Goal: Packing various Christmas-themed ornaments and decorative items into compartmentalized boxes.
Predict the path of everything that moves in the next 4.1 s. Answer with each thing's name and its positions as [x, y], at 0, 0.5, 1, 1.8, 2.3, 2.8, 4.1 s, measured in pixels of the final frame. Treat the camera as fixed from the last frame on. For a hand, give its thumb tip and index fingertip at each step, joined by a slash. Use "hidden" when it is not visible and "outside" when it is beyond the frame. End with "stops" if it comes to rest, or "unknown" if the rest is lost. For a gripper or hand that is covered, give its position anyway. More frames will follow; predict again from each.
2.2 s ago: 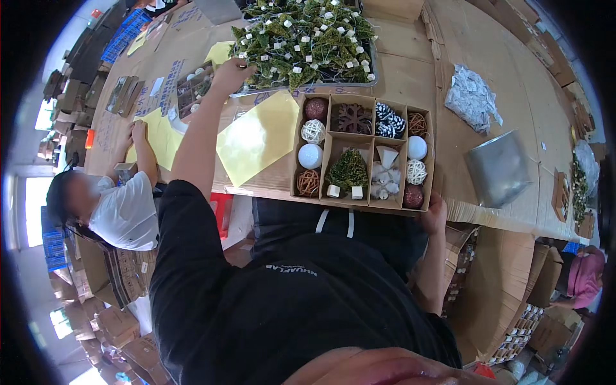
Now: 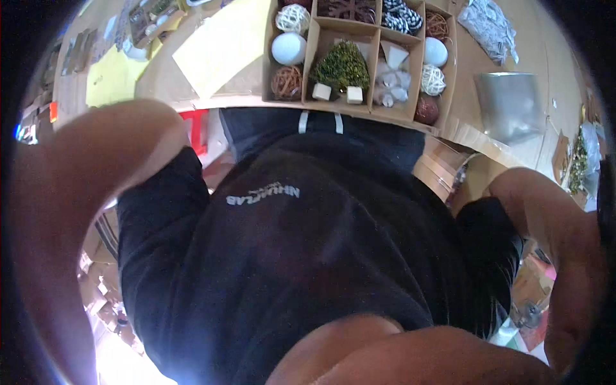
left hand: [82, 157]/[72, 141] [110, 58]/[100, 41] outside outside unknown

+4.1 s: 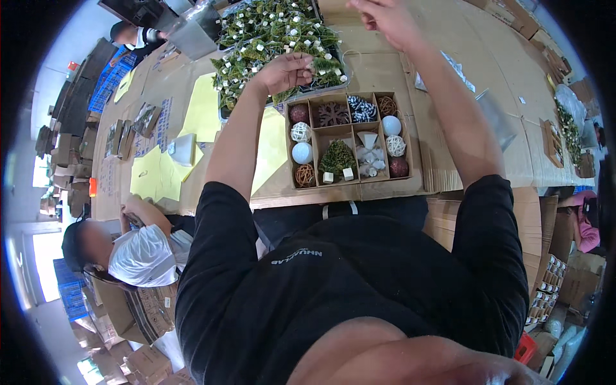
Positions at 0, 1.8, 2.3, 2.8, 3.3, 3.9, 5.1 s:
pair of mini green trees with wooden bases: [322, 65] [383, 42] [324, 17] [318, 26] [316, 98] [355, 171] hidden
left hand: [308, 56]/[313, 58] [294, 31]/[294, 37] outside [348, 28]/[329, 17] [310, 43]/[335, 49] [355, 151]/[391, 117] [323, 201]/[349, 153]
right hand: [354, 6]/[353, 10] [378, 5]/[363, 4] outside outside/[301, 1] [332, 79]/[320, 75] [354, 157]/[360, 181] [482, 125]/[493, 119]

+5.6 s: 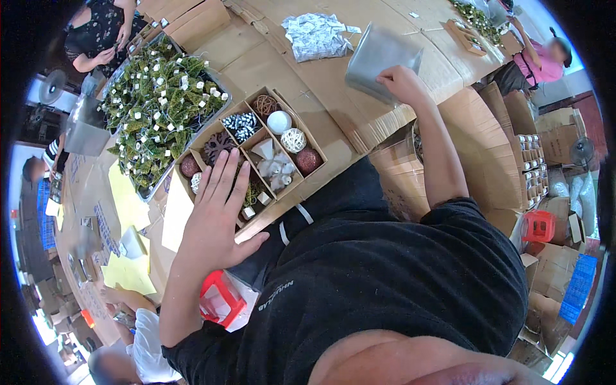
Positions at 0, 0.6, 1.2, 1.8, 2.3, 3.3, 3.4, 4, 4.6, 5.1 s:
cardboard compartment box of ornaments: [253, 154] [253, 154] [253, 154] [253, 154] [253, 154] [253, 145] [254, 144] [261, 144] [262, 140] [263, 138]
clear plastic box lid: [383, 64] [239, 101] [239, 158] [249, 159] [250, 145] [254, 142] [255, 141] [261, 141] [262, 137] [262, 136]
pair of mini green trees with wooden bases: hidden hidden hidden hidden hidden hidden [146, 158] [163, 184] [166, 173] [113, 152]
left hand: [261, 233]/[248, 162] [147, 202]/[87, 143] [199, 213]/[167, 186] [210, 205]/[196, 191] [180, 175]/[173, 167] [134, 150]/[137, 148] [132, 153]/[136, 151] [145, 156]/[143, 165] [147, 149]/[147, 143] [101, 139]/[105, 137]
right hand: [379, 80]/[379, 78] [423, 24]/[402, 11] [300, 94]/[288, 86] [300, 126]/[298, 112] [313, 97]/[319, 99] [316, 130]/[319, 126] [317, 131]/[319, 126] [320, 129]/[320, 125] [319, 128]/[316, 122] [320, 126]/[315, 120]

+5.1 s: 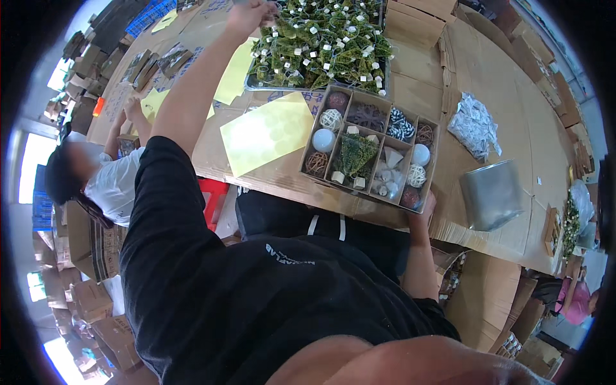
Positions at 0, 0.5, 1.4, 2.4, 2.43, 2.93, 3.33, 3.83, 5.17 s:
clear plastic box lid: [371, 145] [369, 142] [373, 153] [373, 153] [373, 153] [373, 153] [373, 153] [376, 148] [297, 64]
pair of mini green trees with wooden bases: [269, 29] [275, 18] [359, 81] [373, 92] [379, 97] [464, 118] [493, 129] hidden [450, 195]
left hand: [272, 11]/[275, 13] outside [424, 18]/[425, 14] [383, 42]/[388, 22] [393, 49]/[397, 18] [426, 88]/[487, 76] [399, 149]/[424, 97] [340, 184]/[373, 149] [291, 113]/[271, 74]
right hand: [414, 185]/[415, 177] [428, 173]/[426, 175] [448, 13]/[444, 27] [387, 89]/[395, 82] [395, 77]/[401, 76] [432, 100]/[429, 123] [488, 135]/[475, 143] [416, 183]/[410, 197] [499, 135]/[505, 137]

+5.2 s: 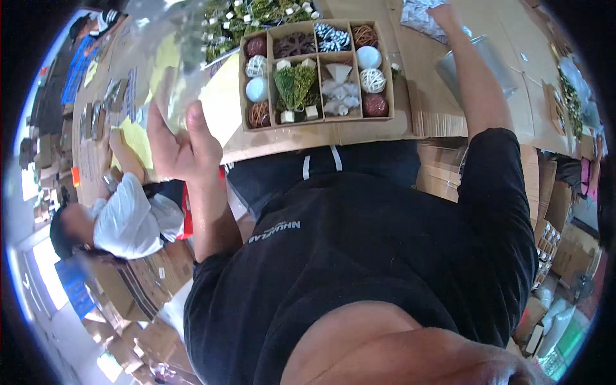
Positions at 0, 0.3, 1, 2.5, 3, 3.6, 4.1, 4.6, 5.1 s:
cardboard compartment box of ornaments: [316, 73] [316, 73] [316, 73] [316, 73] [316, 73] [304, 76] [310, 80] [288, 67] [298, 70]
clear plastic box lid: [168, 58] [153, 118] [161, 97] [190, 98] [301, 77] [305, 76] [312, 78] [290, 67] [298, 68]
left hand: [193, 97]/[158, 82] [180, 141]/[150, 133] [190, 126]/[157, 111] [205, 129]/[171, 113] [288, 136]/[295, 103] [307, 113]/[306, 78] [200, 117]/[163, 98] [117, 152]/[107, 139] [259, 101]/[222, 78]
right hand: [433, 6]/[440, 5] outside [319, 81]/[301, 83] [324, 93]/[312, 91] [394, 21]/[380, 19] [377, 28]/[367, 23] [392, 39]/[389, 32] [363, 28]/[358, 18] [372, 37]/[359, 27]

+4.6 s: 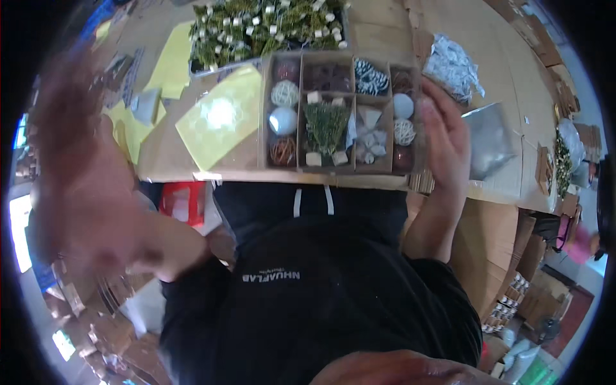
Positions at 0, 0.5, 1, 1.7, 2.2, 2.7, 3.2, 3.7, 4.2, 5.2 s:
cardboard compartment box of ornaments: [342, 113] [355, 128] [355, 127] [346, 135] [345, 134] [341, 124] [340, 128] [224, 73] [171, 91] [144, 118]
clear plastic box lid: [342, 111] [353, 124] [354, 125] [346, 133] [349, 131] [350, 117] [350, 119] [221, 73] [167, 92] [144, 116]
left hand: [118, 136]/[110, 108] [299, 140]/[267, 90] [292, 151]/[267, 97] [283, 178]/[274, 119] [290, 178]/[273, 162] [294, 107]/[286, 123] [300, 110]/[290, 117] [151, 127]/[167, 113] [126, 141]/[135, 131] [133, 137]/[136, 123]
right hand: [430, 105]/[426, 88] [433, 119]/[424, 98] [431, 122]/[424, 98] [425, 134]/[416, 115] [427, 135]/[419, 119] [428, 121]/[425, 100] [434, 119]/[428, 100] [461, 135]/[450, 119] [457, 130]/[450, 121] [441, 134]/[435, 128]

